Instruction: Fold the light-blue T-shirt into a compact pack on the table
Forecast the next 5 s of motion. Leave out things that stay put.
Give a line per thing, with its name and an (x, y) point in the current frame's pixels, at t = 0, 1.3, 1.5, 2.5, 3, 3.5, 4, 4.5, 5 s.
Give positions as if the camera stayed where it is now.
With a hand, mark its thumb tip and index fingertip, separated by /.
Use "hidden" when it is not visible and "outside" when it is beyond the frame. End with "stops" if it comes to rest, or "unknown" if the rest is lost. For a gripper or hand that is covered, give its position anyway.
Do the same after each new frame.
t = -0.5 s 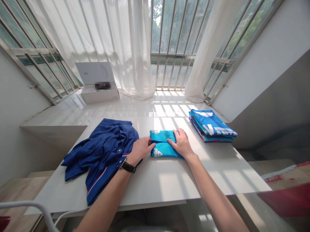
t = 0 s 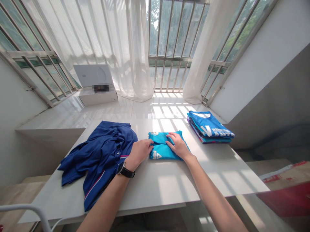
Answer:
light-blue T-shirt: (166, 146) (166, 145) (167, 145) (167, 146) (161, 141) stops
left hand: (152, 146)/(153, 144) (149, 143)/(149, 142) (153, 143)/(156, 144) (164, 151)/(165, 144) (160, 148)/(158, 138) (161, 149)/(158, 139) (161, 150)/(158, 139) stops
right hand: (167, 141)/(165, 136) (169, 141)/(168, 141) (170, 142)/(170, 142) (177, 140)/(180, 144) (177, 147)/(180, 148) (174, 141)/(177, 144) (172, 137)/(175, 141) (173, 135)/(174, 138) (170, 138)/(169, 137)

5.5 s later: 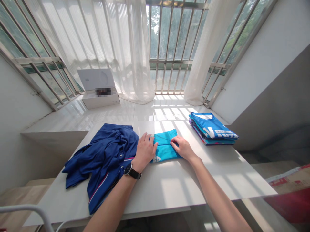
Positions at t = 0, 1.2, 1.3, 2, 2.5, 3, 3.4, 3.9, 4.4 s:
light-blue T-shirt: (164, 146) (166, 150) (167, 150) (168, 150) (168, 149) stops
left hand: (157, 144)/(154, 138) (160, 153)/(158, 141) (157, 149)/(157, 140) (156, 153)/(156, 151) (154, 147)/(148, 153) (157, 150)/(152, 152) (155, 147)/(152, 150) (154, 147)/(151, 151) (157, 155)/(148, 159)
right hand: (171, 143)/(171, 144) (169, 143)/(172, 135) (169, 143)/(172, 135) (170, 144)/(172, 135) (172, 142)/(175, 135) (177, 139)/(176, 135) (180, 148)/(187, 150) (181, 150)/(187, 151) (182, 152)/(186, 154)

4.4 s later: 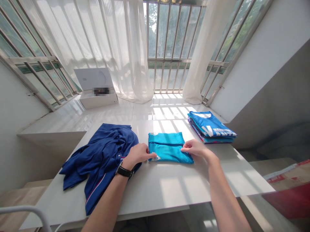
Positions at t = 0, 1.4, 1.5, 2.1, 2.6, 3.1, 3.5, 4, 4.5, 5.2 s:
left hand: (156, 155)/(147, 158) (148, 143)/(145, 148) (149, 142)/(146, 145) (151, 145)/(149, 146) (153, 146)/(153, 145) (152, 145)/(152, 146) (152, 145)/(152, 145) (152, 144)/(151, 145) stops

